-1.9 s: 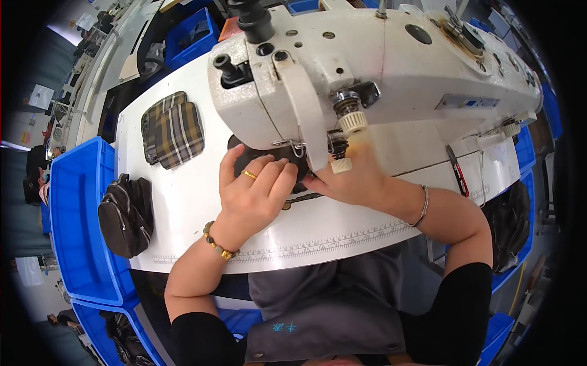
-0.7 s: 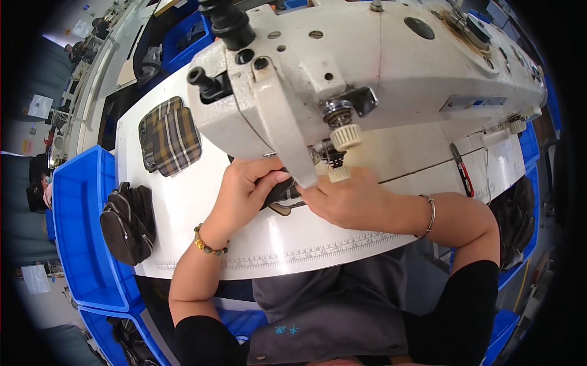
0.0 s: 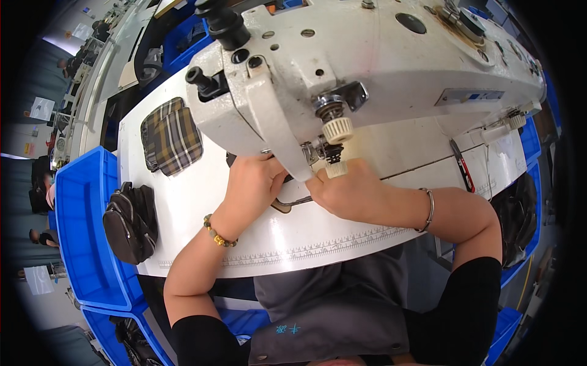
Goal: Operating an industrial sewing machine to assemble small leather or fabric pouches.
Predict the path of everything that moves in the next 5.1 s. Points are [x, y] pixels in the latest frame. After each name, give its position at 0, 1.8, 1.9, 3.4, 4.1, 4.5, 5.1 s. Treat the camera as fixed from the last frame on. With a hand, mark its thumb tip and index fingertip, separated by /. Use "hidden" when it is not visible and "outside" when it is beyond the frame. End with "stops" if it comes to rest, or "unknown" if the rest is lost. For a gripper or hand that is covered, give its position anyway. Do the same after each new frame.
black zippered pouch with plaid panel: [261, 166] [256, 158] [256, 158] [275, 193] [267, 176] stops
left hand: [287, 171]/[290, 161] [285, 158]/[280, 137] [284, 158]/[280, 138] [283, 150]/[279, 138] [283, 189]/[293, 168] [289, 184]/[285, 174] [289, 185]/[291, 173]
right hand: [323, 189]/[324, 186] [323, 180]/[327, 178] [322, 180]/[327, 178] [316, 177]/[316, 171] [323, 181]/[324, 175] [324, 185]/[330, 187] [320, 198]/[316, 190]

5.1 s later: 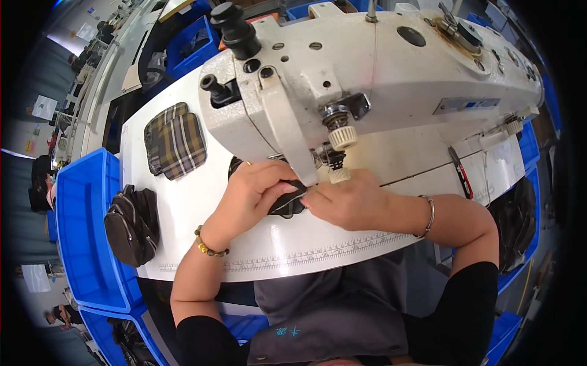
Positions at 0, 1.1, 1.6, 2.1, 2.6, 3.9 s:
black zippered pouch with plaid panel: [271, 186] [261, 167] [261, 167] [262, 168] [262, 170] [288, 203]
left hand: [292, 191]/[294, 179] [286, 171]/[291, 156] [293, 166]/[289, 150] [296, 178]/[293, 162] [292, 166]/[289, 152] [291, 217]/[297, 194]
right hand: [322, 204]/[318, 197] [327, 193]/[328, 191] [318, 175]/[307, 169] [333, 185]/[319, 171] [328, 190]/[328, 185] [328, 219]/[324, 208]

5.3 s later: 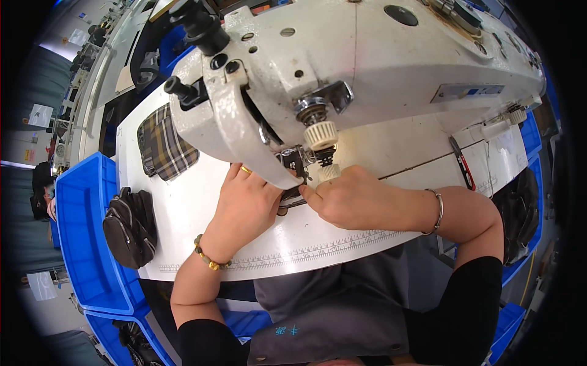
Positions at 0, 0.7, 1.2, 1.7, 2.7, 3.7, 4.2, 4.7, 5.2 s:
black zippered pouch with plaid panel: [277, 183] [274, 181] [271, 187] [264, 179] [248, 171] [241, 180] [259, 176] [271, 189] [266, 182]
left hand: [278, 189]/[291, 174] [263, 171]/[277, 167] [290, 193]/[286, 184] [286, 199]/[295, 188] [283, 183]/[293, 167] [294, 185]/[293, 166] [262, 192]/[272, 177] [273, 203]/[285, 178] [292, 196]/[299, 187]
right hand: [319, 200]/[314, 191] [315, 185]/[303, 176] [315, 182]/[310, 178] [318, 202]/[319, 197] [323, 189]/[318, 182] [316, 185]/[318, 183] [314, 180]/[302, 169] [311, 199]/[308, 192] [320, 206]/[308, 192]

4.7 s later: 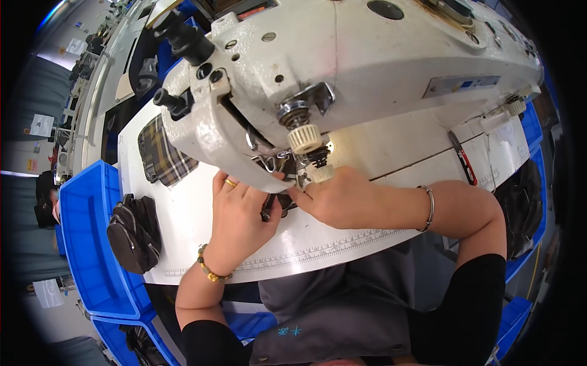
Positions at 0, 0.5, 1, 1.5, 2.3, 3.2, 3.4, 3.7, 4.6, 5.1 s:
black zippered pouch with plaid panel: [271, 190] [266, 184] [268, 181] [264, 184] [268, 190] [268, 187] [263, 183] [258, 176] [250, 179] [266, 191]
left hand: [273, 204]/[283, 179] [292, 197]/[298, 187] [282, 193]/[285, 176] [276, 203]/[289, 185] [289, 202]/[297, 189] [288, 198]/[295, 186] [288, 186]/[289, 175] [290, 179]/[292, 164] [274, 176]/[281, 166] [279, 171]/[283, 161]
right hand: [311, 200]/[308, 193] [320, 206]/[307, 192] [321, 190]/[322, 188] [318, 201]/[319, 196] [318, 209]/[320, 205] [320, 204]/[316, 197] [316, 191]/[317, 187] [320, 185]/[324, 185] [324, 185]/[326, 183] [318, 179]/[302, 167]

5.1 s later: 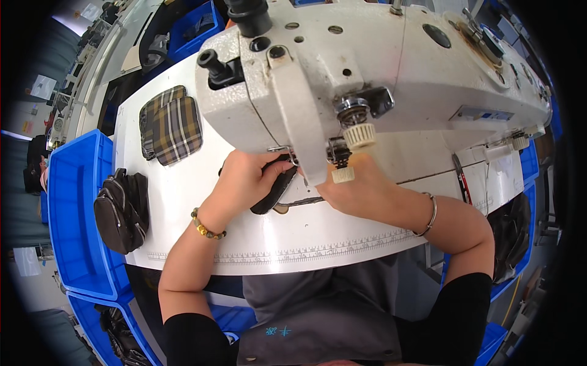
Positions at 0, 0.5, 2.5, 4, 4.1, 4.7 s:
black zippered pouch with plaid panel: [266, 185] [272, 187] [284, 201] [43, 217] [46, 224] hidden
plaid fabric panel: [177, 132] [177, 132] [177, 132] [177, 132] [177, 132] [257, 191]
left hand: [283, 166]/[288, 157] [282, 162]/[287, 153] [288, 179]/[285, 162] [79, 203]/[83, 193] [96, 195]/[97, 185] [248, 232]/[237, 211]
right hand: [319, 180]/[306, 165] [316, 175]/[302, 165] [328, 191]/[318, 180] [331, 169]/[313, 158] [331, 170]/[313, 159] [309, 214]/[290, 193]

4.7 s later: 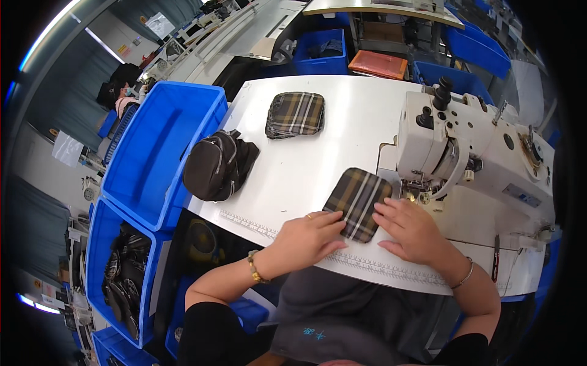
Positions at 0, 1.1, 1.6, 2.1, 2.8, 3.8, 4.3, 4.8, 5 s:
plaid fabric panel: [358, 204] [367, 201] [368, 201] [368, 201] [368, 201] [368, 201] [376, 244] [384, 228] [385, 224]
black zippered pouch: [207, 168] [199, 163] [354, 281] [338, 230] [359, 247] [357, 268] [360, 218] [369, 215] [366, 216]
left hand: [333, 233]/[333, 212] [179, 155]/[177, 148] [338, 266]/[349, 253] [283, 196]/[295, 197] [313, 194]/[319, 210] [360, 260]/[354, 246] [371, 199]/[374, 195] [389, 199]/[387, 194] [386, 195]/[384, 185]
right hand: [385, 239]/[381, 216] [387, 240]/[388, 218] [370, 278]/[374, 286] [377, 294]/[376, 288] [379, 254]/[381, 266] [366, 271]/[374, 266] [381, 244]/[379, 234] [389, 240]/[393, 235] [386, 244]/[390, 238]

